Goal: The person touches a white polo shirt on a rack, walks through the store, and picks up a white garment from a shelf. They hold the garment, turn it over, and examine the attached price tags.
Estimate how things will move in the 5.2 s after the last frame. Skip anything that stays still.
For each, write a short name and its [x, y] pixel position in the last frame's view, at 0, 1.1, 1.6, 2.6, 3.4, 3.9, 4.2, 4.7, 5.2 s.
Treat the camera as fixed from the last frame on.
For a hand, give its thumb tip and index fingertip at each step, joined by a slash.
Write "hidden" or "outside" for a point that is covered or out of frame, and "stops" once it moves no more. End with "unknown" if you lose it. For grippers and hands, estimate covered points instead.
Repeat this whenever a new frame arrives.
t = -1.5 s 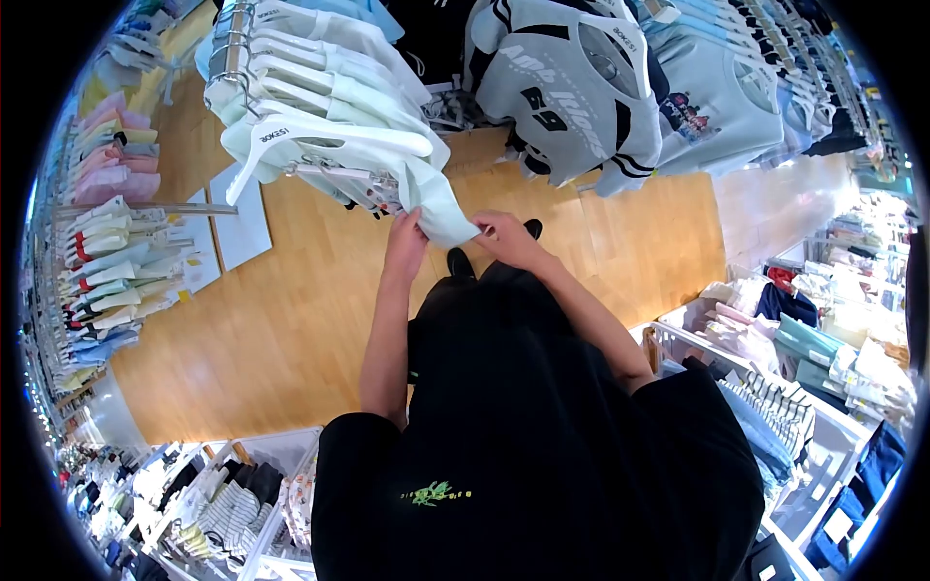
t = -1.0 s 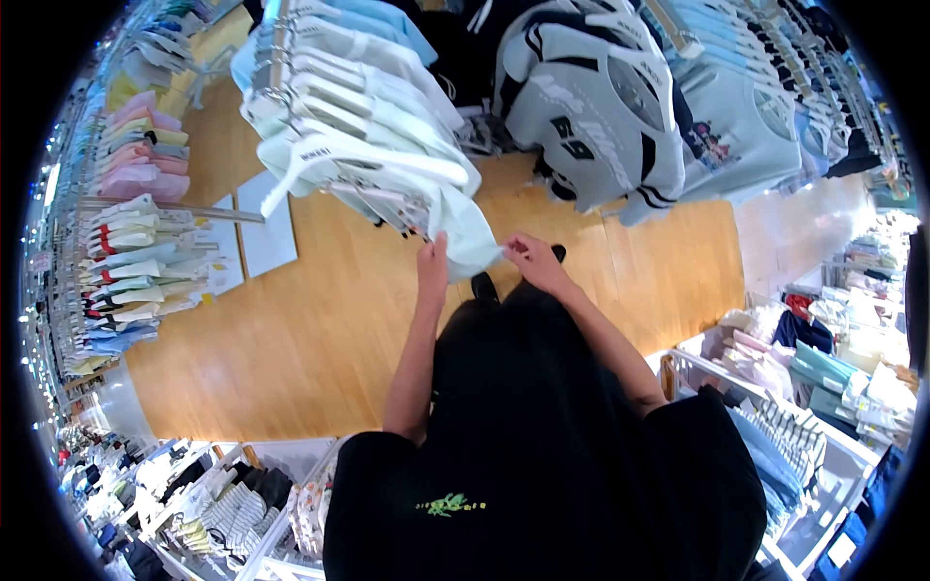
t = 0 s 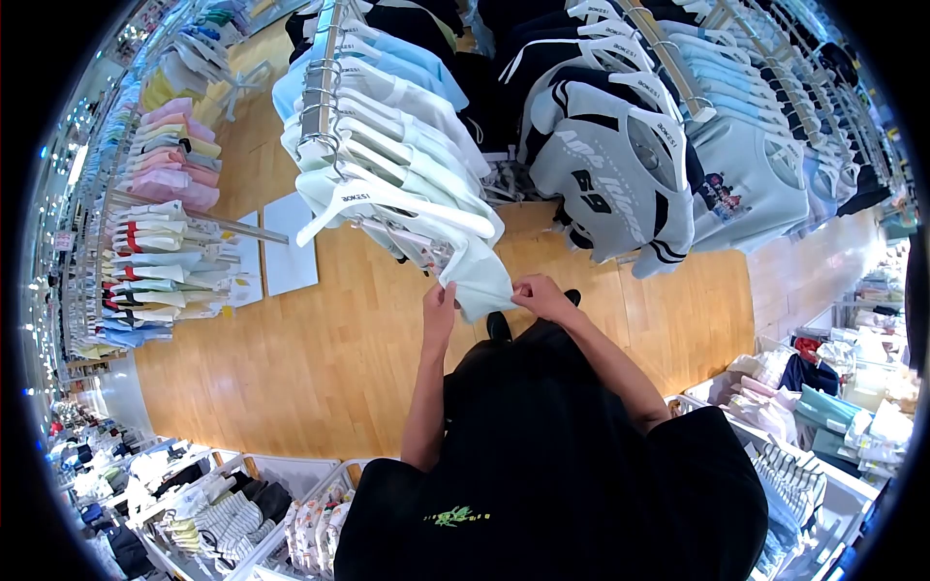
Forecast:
left hand: [453, 283]/[461, 286] [447, 283]/[449, 292] [502, 279]/[502, 288] [644, 253]/[639, 262] [730, 262]/[715, 256] [728, 231]/[722, 237] [726, 226]/[715, 229] [719, 237]/[705, 237] [719, 268]/[718, 270]
right hand: [515, 297]/[519, 294] [536, 289]/[540, 288] [619, 345]/[618, 350] [645, 412]/[641, 411] [671, 405]/[667, 401] [651, 400]/[645, 400] [690, 407]/[684, 408] [725, 402]/[719, 403] [726, 405]/[722, 404]

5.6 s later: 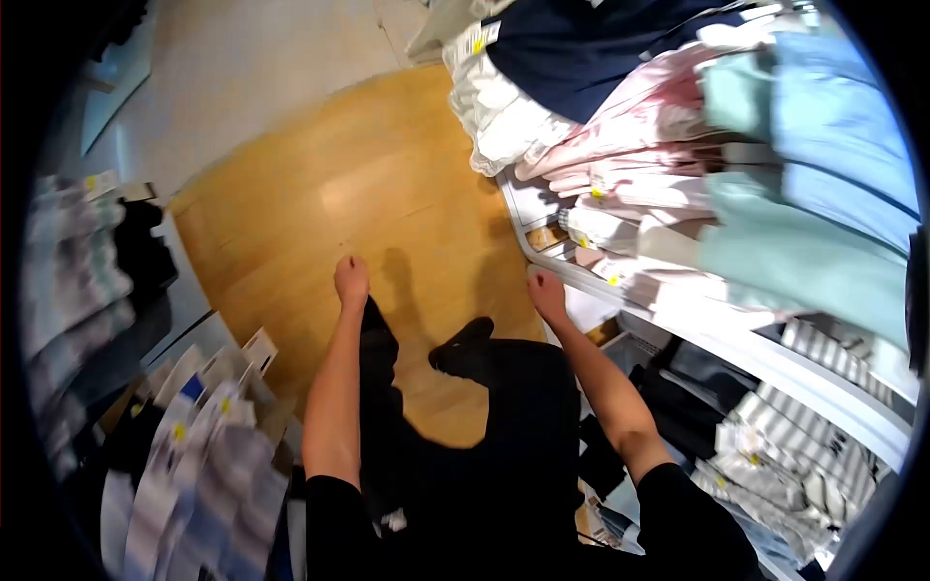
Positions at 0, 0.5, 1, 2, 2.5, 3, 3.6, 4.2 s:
pale pink garment with price tag: [610, 123] [610, 123] [524, 91] [526, 104] [523, 108] [549, 115] [550, 114] [515, 128]
left hand: [357, 256]/[362, 266] [500, 180]/[493, 175] [516, 173]/[511, 159] [520, 196]/[517, 188] [525, 196]/[524, 186] [515, 185]/[515, 166] [515, 184]/[517, 174] [517, 177]/[516, 169]
right hand: [534, 276]/[534, 281] [532, 170]/[535, 171] [499, 202]/[501, 201] [537, 189]/[530, 191] [534, 200]/[529, 200] [527, 200]/[526, 187] [527, 188]/[526, 185] [520, 199]/[512, 195]

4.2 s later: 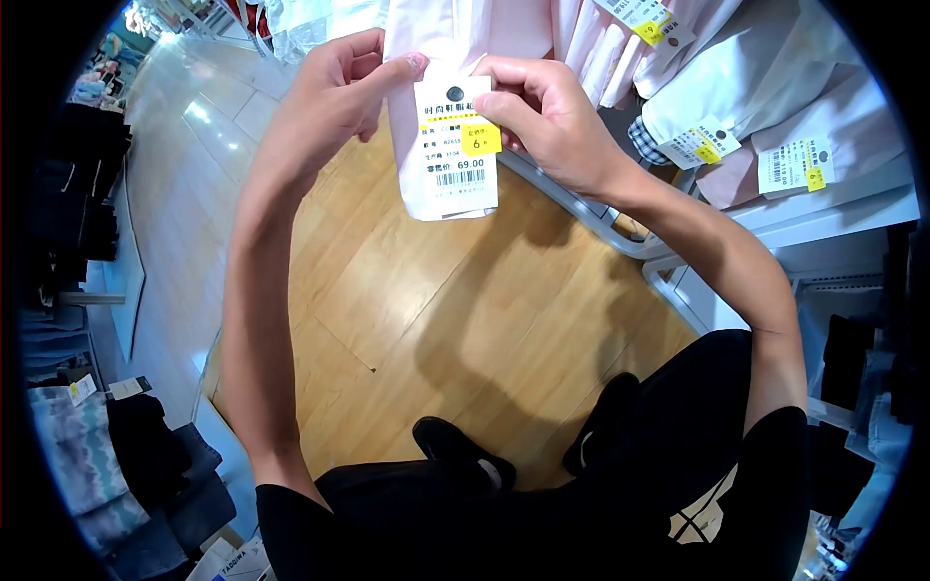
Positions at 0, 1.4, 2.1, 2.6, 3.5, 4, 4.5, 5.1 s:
pale pink garment with price tag: [453, 65] [467, 34] [524, 32] [524, 32] hidden hidden hidden hidden
pale pink garment with ribbons and price tag: [574, 32] [573, 44] [583, 30] [504, 52] [458, 54] [476, 69] stops
left hand: [425, 59]/[430, 64] [390, 74]/[381, 90] [566, 208]/[536, 229] [469, 60]/[444, 60] [420, 41]/[422, 58] [437, 62]/[445, 81] [439, 62]/[450, 80] [435, 59]/[448, 73]
right hand: [476, 98]/[462, 113] [582, 86]/[569, 101] [559, 105]/[545, 112] [487, 149]/[481, 166] [526, 76]/[512, 57] [475, 140]/[473, 157] [482, 141]/[484, 157] [474, 154]/[473, 174]

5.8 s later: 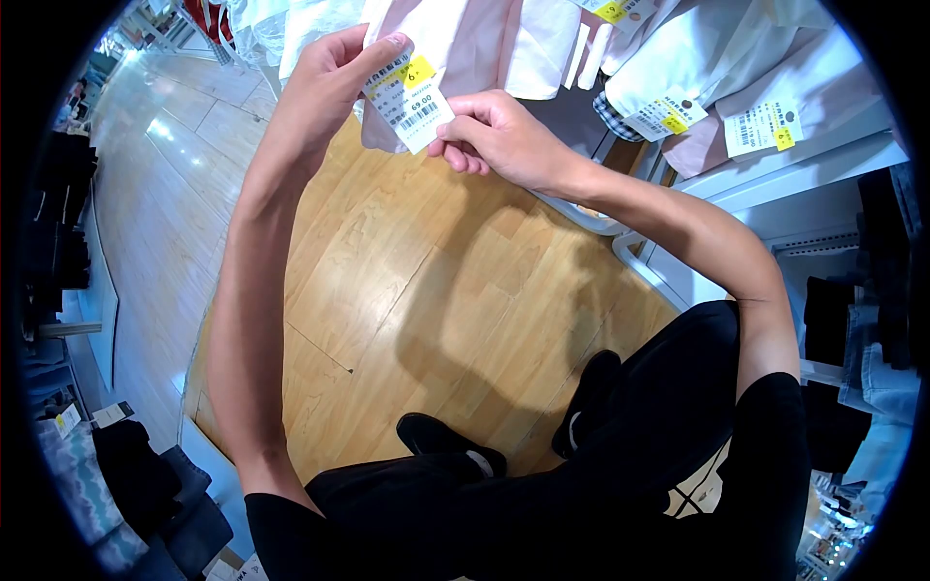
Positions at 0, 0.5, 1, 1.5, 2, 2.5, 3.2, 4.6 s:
pale pink garment with ribbons and price tag: [443, 51] [443, 51] [443, 54] [443, 57] [443, 59] [457, 54] [476, 47] [462, 43]
right hand: [442, 128]/[435, 156] [453, 119]/[451, 148] [435, 134]/[436, 161] [435, 135]/[433, 160] [430, 158]/[428, 170] [427, 132]/[428, 160] [447, 102]/[433, 137] [459, 110]/[448, 98]

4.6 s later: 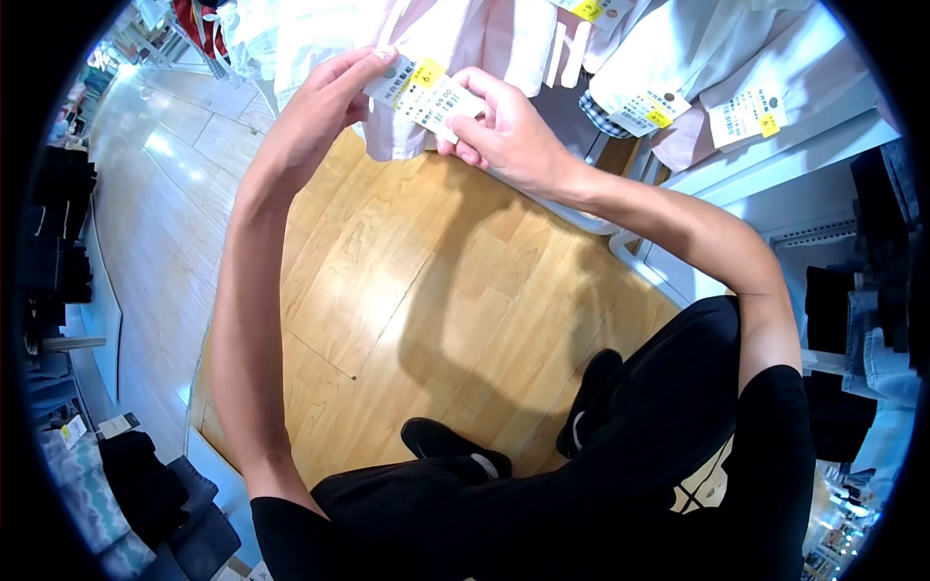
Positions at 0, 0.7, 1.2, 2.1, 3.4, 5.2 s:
left hand: [387, 59]/[405, 66] [389, 70]/[398, 77] [395, 70]/[394, 78] [406, 72]/[406, 79] [384, 61]/[395, 69] [387, 79]/[377, 93]
right hand: [444, 117]/[433, 106] [442, 116]/[431, 114] [445, 116]/[437, 115] [438, 114]/[429, 131] [433, 133]/[427, 167] [432, 136]/[435, 172]

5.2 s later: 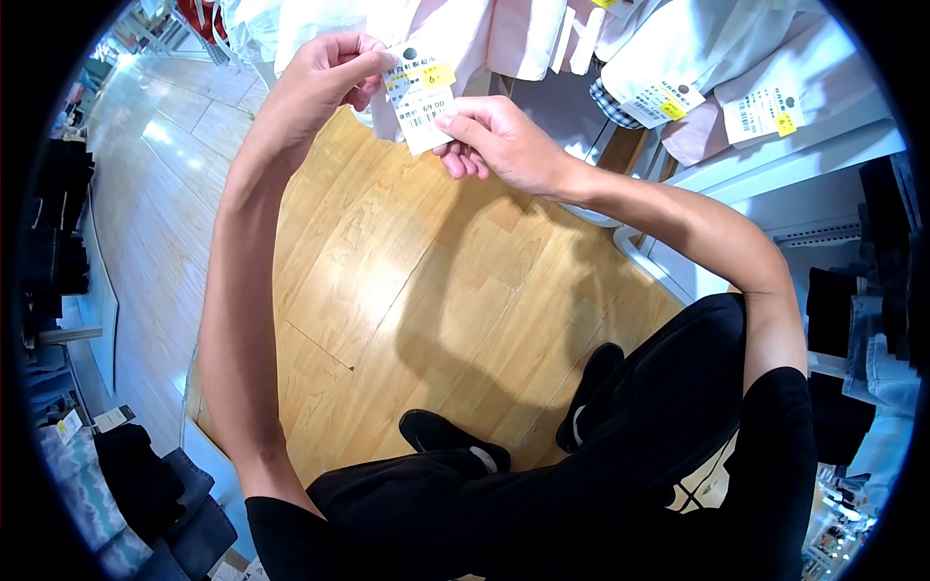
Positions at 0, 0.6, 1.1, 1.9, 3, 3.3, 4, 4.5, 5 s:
pale pink garment with ribbons and price tag: [448, 44] [455, 37] [472, 37] [502, 22] [502, 22] [502, 22] [502, 22] [502, 22] hidden
white lace tiered skirt: [312, 17] [312, 17] [312, 17] [289, 47] [322, 27] [340, 3] outside stops
white polo shirt with price tag: [677, 52] [677, 52] [677, 52] [677, 52] [677, 52] [677, 52] [677, 52] [664, 40] outside
left hand: [393, 58]/[383, 72] [401, 61]/[397, 70] [324, 13]/[313, 26] [425, 25]/[395, 60] [278, 40]/[291, 67] [317, 42]/[316, 81] [612, 103]/[588, 102] [605, 64]/[601, 68] outside
right hand: [440, 119]/[441, 156] [459, 82]/[460, 102] [479, 65]/[481, 76] [430, 91]/[429, 67] [500, 196]/[501, 197] [523, 213]/[526, 209] [548, 192]/[549, 186] [546, 201]/[549, 196] [543, 208]/[543, 204]

